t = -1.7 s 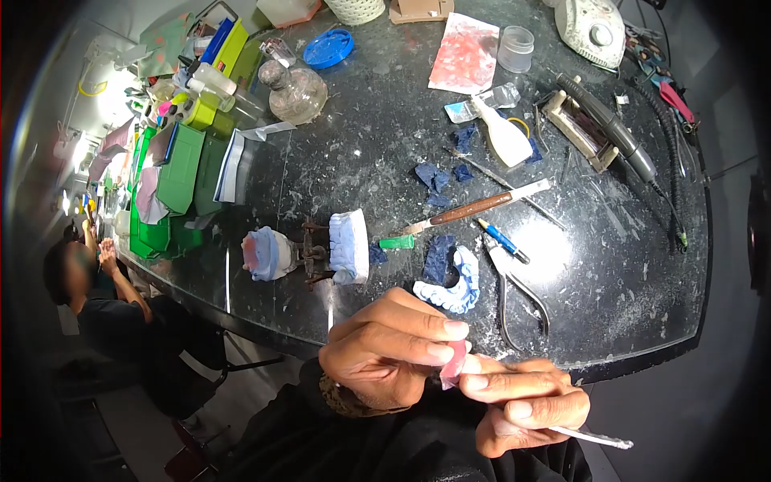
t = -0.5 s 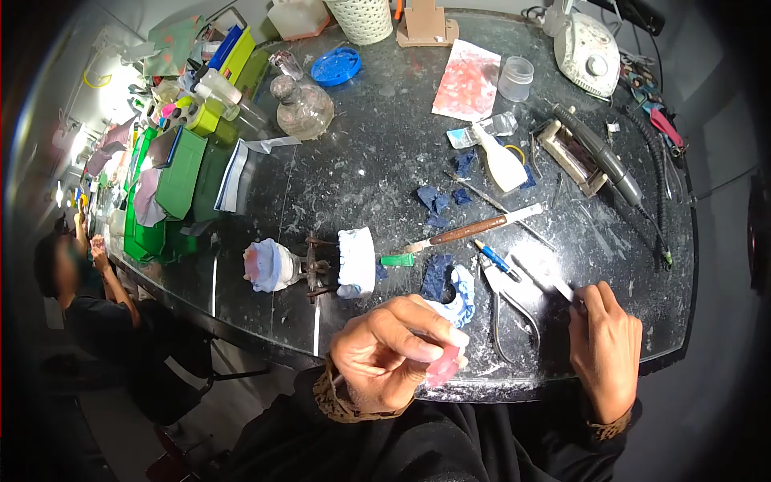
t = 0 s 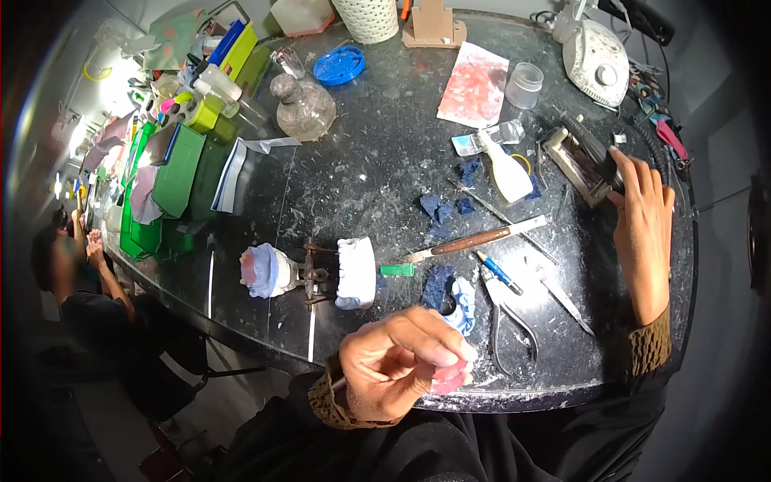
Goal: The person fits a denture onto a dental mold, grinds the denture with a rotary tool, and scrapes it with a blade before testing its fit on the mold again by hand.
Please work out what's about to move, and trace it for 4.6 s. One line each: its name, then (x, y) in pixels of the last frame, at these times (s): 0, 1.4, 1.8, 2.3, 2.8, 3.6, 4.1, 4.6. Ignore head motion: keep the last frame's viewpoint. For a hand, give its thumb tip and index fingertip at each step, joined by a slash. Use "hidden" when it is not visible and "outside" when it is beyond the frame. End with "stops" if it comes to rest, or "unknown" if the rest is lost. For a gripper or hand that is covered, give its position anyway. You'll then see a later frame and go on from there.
small pink denture: (449, 375) (481, 378) (489, 386) stops
dark corded rotary tool handpiece: (599, 157) (564, 328) (536, 331) (517, 326) (514, 325) stops
left hand: (440, 372)/(447, 356) (469, 385)/(470, 360) (476, 389)/(468, 374) (478, 385)/(473, 377) (479, 390)/(468, 379) (483, 394)/(473, 379) (481, 388)/(476, 376) (477, 389)/(471, 372)
right hand: (628, 195)/(619, 150) (497, 362)/(561, 330) (488, 391)/(554, 336) (490, 388)/(543, 333) (489, 382)/(541, 335) (490, 378)/(544, 334) (494, 379)/(544, 335) (487, 386)/(541, 333)

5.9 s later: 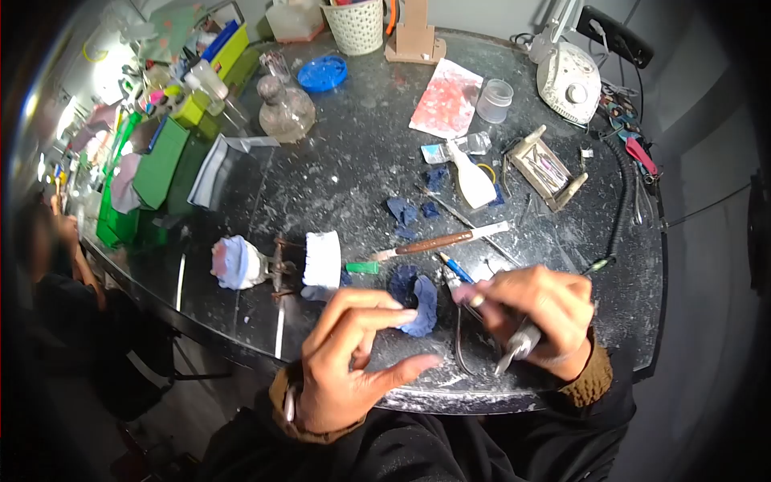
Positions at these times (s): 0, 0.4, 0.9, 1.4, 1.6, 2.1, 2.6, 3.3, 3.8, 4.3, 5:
small pink denture: (466, 294) (504, 230) (500, 236) (525, 306) (492, 365) (466, 345) (475, 365) (452, 401) (477, 386) (483, 366) (478, 356)
dark corded rotary tool handpiece: (530, 334) (541, 278) (534, 289) (546, 338) (525, 363) (518, 368) (528, 388) (532, 405) (546, 387) (540, 359) (544, 362)
light blue horseshoe-shaped dental mold: (422, 308) (422, 308) (436, 323) (430, 328) (453, 338) (447, 341) (448, 356) (427, 384) (446, 374) (450, 356) (449, 341)
left hand: (436, 358)/(407, 313) (433, 357)/(394, 274) (447, 349)/(417, 282) (444, 332)/(420, 298) (485, 359)/(440, 315) (464, 368)/(446, 322) (468, 366)/(461, 340) (452, 413)/(438, 365) (480, 394)/(469, 352) (475, 381)/(476, 317) (476, 369)/(466, 306)
right hand: (486, 299)/(491, 291) (524, 247)/(523, 226) (513, 260)/(519, 235) (516, 300)/(532, 287) (480, 359)/(501, 350) (475, 350)/(483, 330) (473, 379)/(496, 348) (459, 416)/(474, 373) (476, 410)/(477, 350) (478, 389)/(467, 332) (469, 391)/(479, 329)

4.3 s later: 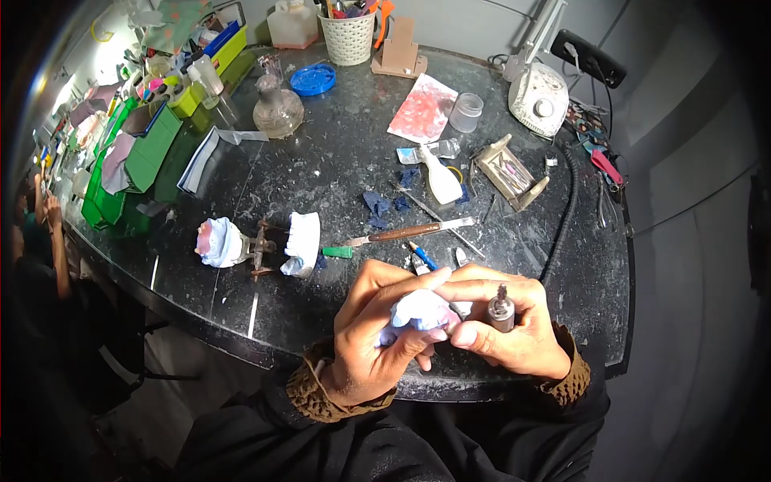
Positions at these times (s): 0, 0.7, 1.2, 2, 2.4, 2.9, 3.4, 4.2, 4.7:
small pink denture: (448, 321) (443, 312) (426, 305) (427, 326) (414, 342) (409, 356) (416, 351) (424, 343) (418, 335)
dark corded rotary tool handpiece: (501, 315) (506, 321) (489, 320) (490, 354) (486, 340) (480, 350) (484, 345) (479, 356) (480, 353)
light blue horseshoe-shaped dental mold: (418, 313) (417, 301) (409, 299) (415, 326) (410, 338) (406, 353) (410, 348) (412, 347) (408, 340)
left hand: (441, 333)/(440, 275) (442, 322)/(431, 268) (428, 319)/(422, 278) (438, 341)/(455, 317) (423, 358)/(425, 347) (415, 370)/(431, 338) (420, 372)/(434, 339) (403, 348)/(415, 342) (392, 322)/(425, 331)
right hand: (446, 345)/(432, 289) (437, 349)/(443, 287) (443, 320)/(433, 278) (433, 343)/(443, 299) (451, 342)/(413, 305) (449, 352)/(417, 327) (455, 356)/(423, 330) (456, 345)/(408, 325) (447, 349)/(408, 311)

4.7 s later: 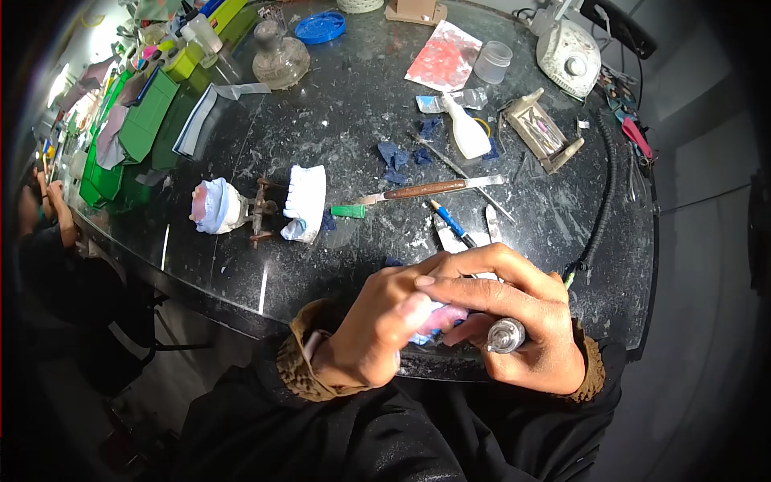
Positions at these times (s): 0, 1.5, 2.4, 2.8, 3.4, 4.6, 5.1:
small pink denture: (443, 317) (426, 293) (424, 294) (419, 295) (406, 282) hidden hidden
dark corded rotary tool handpiece: (508, 335) (513, 328) (544, 306) (587, 210) (564, 145) stops
light blue horseshoe-shaped dental mold: (431, 323) (422, 312) (425, 312) (424, 313) (415, 303) (435, 385) (380, 476)
left hand: (414, 303)/(450, 310) (402, 273)/(453, 302) (401, 266)/(463, 317) (400, 268)/(465, 326) (381, 255)/(448, 324) (432, 429)/(451, 377) outside/(385, 480)
right hand: (475, 332)/(434, 289) (445, 323)/(436, 266) (460, 352)/(472, 233) (606, 179)/(585, 131) (530, 79)/(549, 80) (474, 394)/(461, 377) (398, 479)/(396, 469)

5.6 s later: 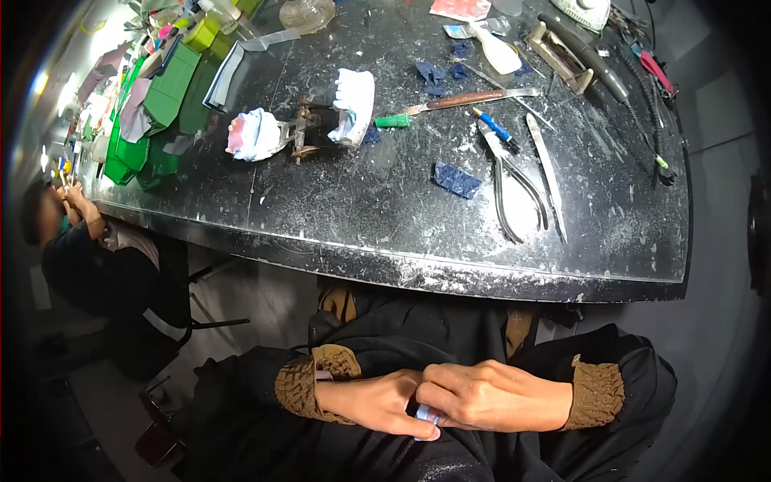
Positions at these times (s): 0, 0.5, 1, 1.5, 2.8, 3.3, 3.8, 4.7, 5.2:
small pink denture: hidden hidden (535, 159) (521, 155) (487, 125) (507, 148) (512, 156) stops
dark corded rotary tool handpiece: (589, 58) (589, 58) (589, 58) (589, 58) (576, 87) (555, 162) (555, 176) stops
light blue horseshoe-shaped dental mold: (428, 416) (415, 383) (466, 228) hidden (450, 168) stops
left hand: (430, 440)/(432, 416) (425, 416)/(445, 389) (475, 249)/(464, 215) (519, 209)/(511, 155) (485, 154)/(463, 118) (485, 178)/(483, 130) (481, 181)/(489, 136) (487, 175)/(489, 135) (487, 178)/(490, 136)
right hand: (444, 407)/(440, 395) (444, 384)/(447, 376) (543, 192)/(532, 152) (539, 192)/(532, 118) (522, 88)/(534, 73) (500, 206)/(536, 154) (498, 220)/(525, 152) (496, 218)/(534, 152) (497, 218)/(532, 149)

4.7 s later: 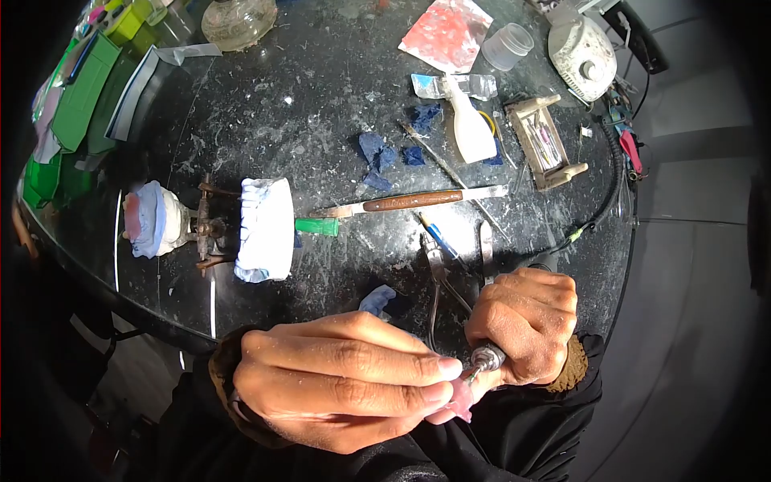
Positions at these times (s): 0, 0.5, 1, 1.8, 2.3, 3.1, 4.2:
small pink denture: (459, 399) (460, 399) (459, 406) (444, 404) (447, 395) (450, 399) (450, 392)
dark corded rotary tool handpiece: (501, 341) (501, 344) (520, 338) (531, 341) (525, 341) (529, 338) (524, 331)
left hand: (427, 400)/(443, 391) (427, 399)/(443, 392) (441, 392)/(428, 403) (426, 398)/(429, 404) (429, 384)/(433, 397) (421, 373)/(426, 389) (420, 380)/(423, 393)
right hand: (427, 405)/(485, 330) (428, 404)/(483, 329) (433, 392)/(505, 332) (429, 398)/(532, 344) (435, 377)/(529, 351) (435, 390)/(527, 342) (430, 376)/(520, 340)

